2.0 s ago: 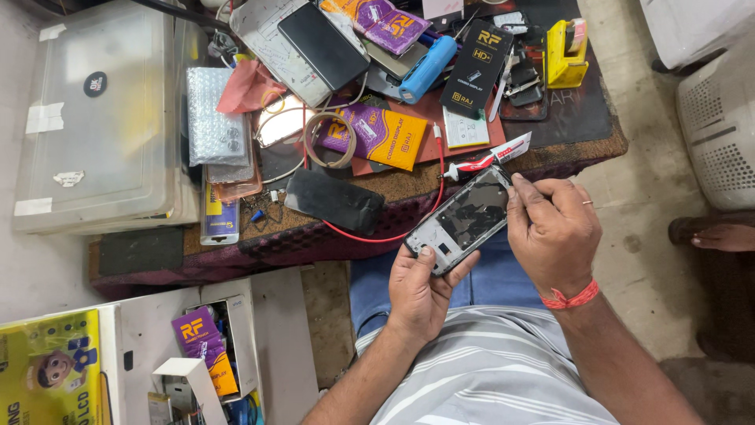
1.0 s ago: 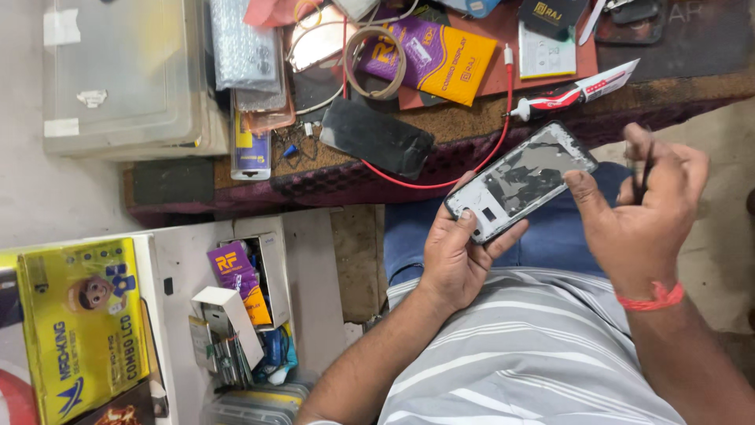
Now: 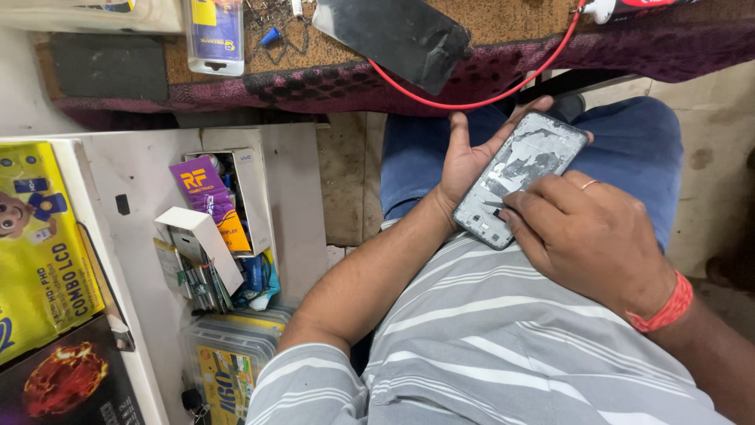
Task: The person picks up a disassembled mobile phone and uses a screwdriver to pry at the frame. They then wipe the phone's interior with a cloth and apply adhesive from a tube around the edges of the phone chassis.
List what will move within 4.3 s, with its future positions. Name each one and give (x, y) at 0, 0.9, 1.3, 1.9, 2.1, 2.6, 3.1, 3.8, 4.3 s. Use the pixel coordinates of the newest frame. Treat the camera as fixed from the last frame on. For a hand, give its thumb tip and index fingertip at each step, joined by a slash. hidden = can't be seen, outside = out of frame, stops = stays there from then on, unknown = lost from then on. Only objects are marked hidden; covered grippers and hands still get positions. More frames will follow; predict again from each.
disassembled phone chassis: (519, 177) (520, 175) (519, 175) (503, 188) (501, 186) (516, 194) (516, 192) (509, 188) (509, 188)
thin black pry tool: (498, 207) (470, 215) (470, 215) (507, 167) (510, 158) (573, 106) (588, 126) (599, 129) (599, 128)
left hand: (447, 101)/(549, 101) (449, 101)/(553, 106) (451, 101)/(552, 106) (427, 112)/(537, 111) (423, 115)/(537, 111) (446, 111)/(561, 112) (455, 120)/(556, 102) (442, 113)/(544, 89) (443, 114)/(543, 89)
right hand: (509, 215)/(513, 199) (485, 227)/(486, 215) (488, 225)/(485, 213) (516, 178)/(520, 168) (525, 168)/(527, 157) (578, 126)/(580, 111) (597, 141)/(601, 124) (613, 148)/(618, 130) (612, 146)/(615, 129)

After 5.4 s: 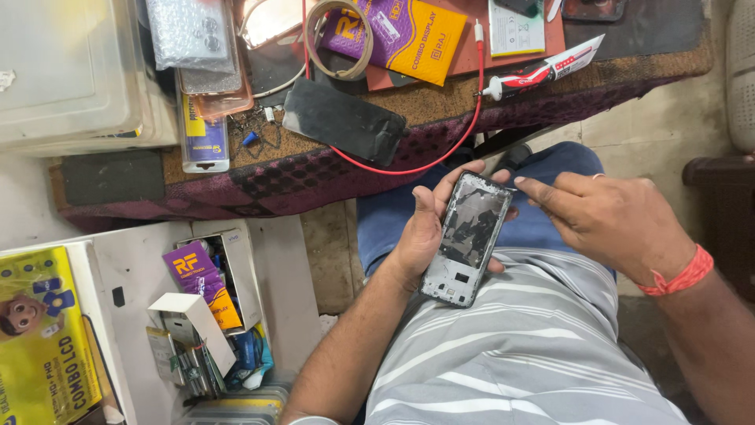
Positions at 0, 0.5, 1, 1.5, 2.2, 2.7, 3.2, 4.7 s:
disassembled phone chassis: (467, 238) (461, 236) (446, 194) (421, 159) (477, 218) (470, 203) (455, 202) (434, 201)
thin black pry tool: (511, 188) (499, 255) (483, 253) (461, 242) hidden hidden (493, 230) (567, 111)
left hand: (410, 189)/(480, 160) (446, 203)/(462, 161) (430, 160)/(432, 114) (403, 156)/(354, 93) (406, 156)/(479, 122) (405, 155)/(454, 116) (403, 155)/(445, 122) (363, 183)/(420, 128)
right hand: (543, 208)/(518, 182) (516, 267)/(506, 251) (502, 262)/(495, 244) (481, 247)/(480, 233) (502, 192)/(495, 168) (483, 256)/(462, 233) (511, 247)/(490, 225) (564, 142)/(561, 120)

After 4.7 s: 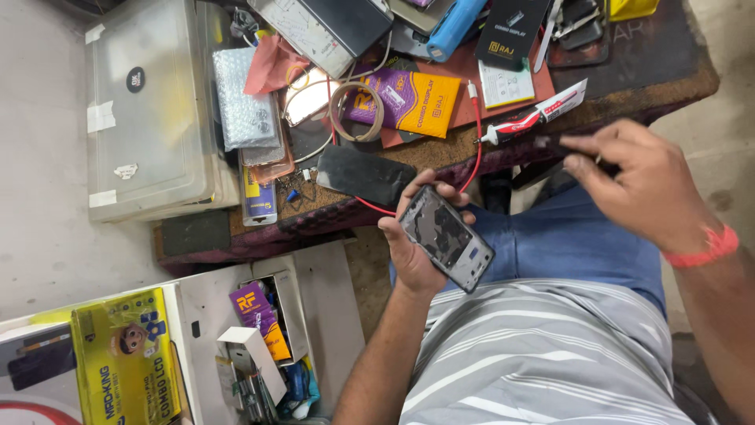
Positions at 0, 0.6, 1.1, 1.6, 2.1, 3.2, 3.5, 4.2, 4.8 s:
disassembled phone chassis: (445, 238) (452, 253) (416, 241) (437, 249) (437, 245) (509, 268) (518, 274) stops
white, red and black adhesive tube: (537, 116) (527, 107) (576, 238) (499, 261) (568, 238) (538, 249) (515, 238) (504, 242) (503, 244)
left hand: (379, 228)/(429, 176) (380, 232)/(440, 199) (344, 234)/(389, 192) (369, 232)/(425, 192) (366, 235)/(406, 193) (423, 226)/(505, 228) (422, 226)/(521, 226) (427, 229)/(520, 232) (432, 229)/(513, 230)
right hand: (569, 174)/(563, 155) (532, 119)/(528, 102) (615, 229)/(595, 216) (477, 279)/(479, 245) (519, 239)/(516, 224) (505, 259)/(498, 238) (486, 257)/(485, 244) stops

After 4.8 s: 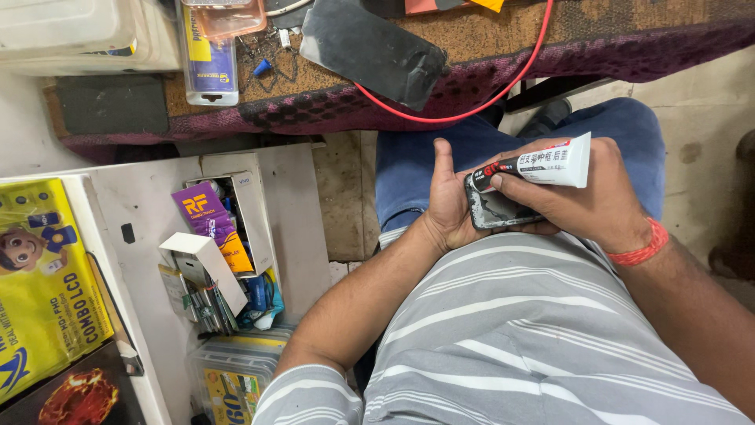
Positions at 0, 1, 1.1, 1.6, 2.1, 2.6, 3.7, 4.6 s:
disassembled phone chassis: (520, 203) (522, 194) (525, 190) (526, 189) (523, 160) (513, 154) (511, 158) (512, 162)
white, red and black adhesive tube: (533, 166) (540, 179) (545, 181) (544, 181) (613, 238) (539, 232) (540, 211) (537, 215)
left hand: (431, 138)/(529, 152) (428, 138)/(528, 151) (427, 136)/(530, 149) (425, 135)/(533, 146) (465, 174)/(509, 115) (394, 145)/(486, 131) (389, 145)/(490, 119) (389, 141)/(497, 111)
right hand: (500, 182)/(503, 163) (505, 186)/(506, 161) (506, 187)/(507, 163) (505, 184)/(508, 163) (549, 219)/(566, 197) (498, 230)/(504, 208) (497, 209)/(511, 188) (498, 208)/(511, 190)

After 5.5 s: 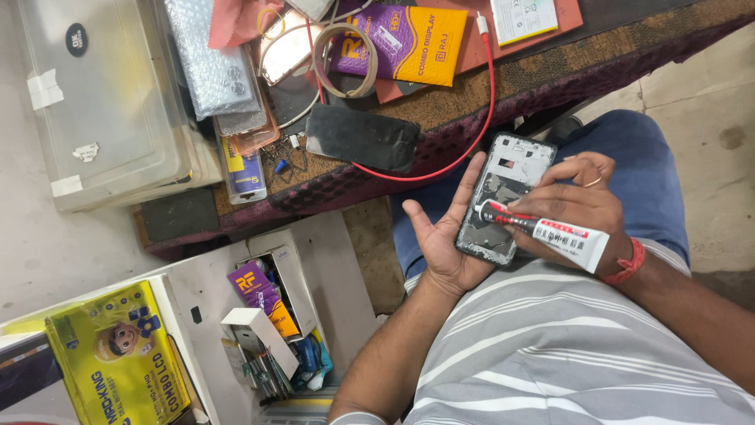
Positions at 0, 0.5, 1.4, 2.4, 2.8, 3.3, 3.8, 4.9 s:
white, red and black adhesive tube: (544, 231) (549, 236) (558, 218) (553, 225) (546, 233) (571, 196) (575, 197) (585, 185)
right hand: (508, 230)/(514, 209) (510, 232)/(517, 212) (512, 222)/(520, 203) (517, 222)/(524, 201) (518, 223)/(524, 204) (529, 194)/(540, 173) (530, 199)/(540, 178) (538, 181)/(552, 159)

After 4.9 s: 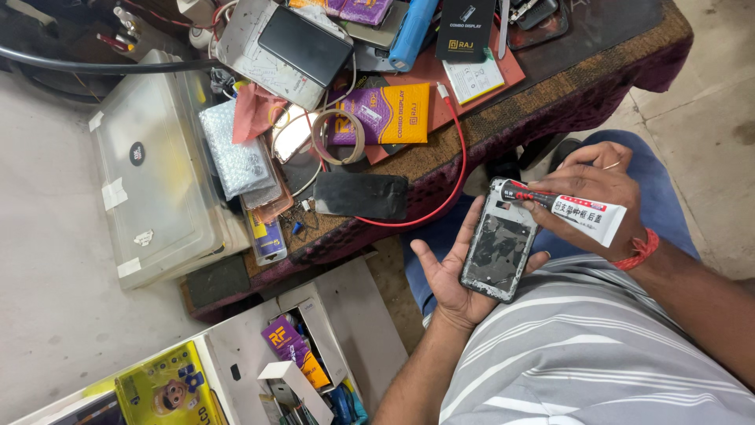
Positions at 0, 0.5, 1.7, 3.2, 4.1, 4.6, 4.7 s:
disassembled phone chassis: (501, 240) (503, 239) (480, 217) (457, 243) (462, 253) stops
white, red and black adhesive tube: (565, 209) (564, 207) (506, 165) (481, 247) (483, 237) (484, 229) (485, 225)
left hand: (402, 241)/(483, 197) (403, 241)/(484, 196) (413, 229)/(459, 178) (388, 256)/(450, 208) stops
right hand: (523, 211)/(529, 191) (525, 205)/(532, 186) (490, 172)/(477, 160) (457, 260)/(450, 238) (456, 247)/(450, 229) (457, 244)/(453, 225) (459, 238)/(453, 220)

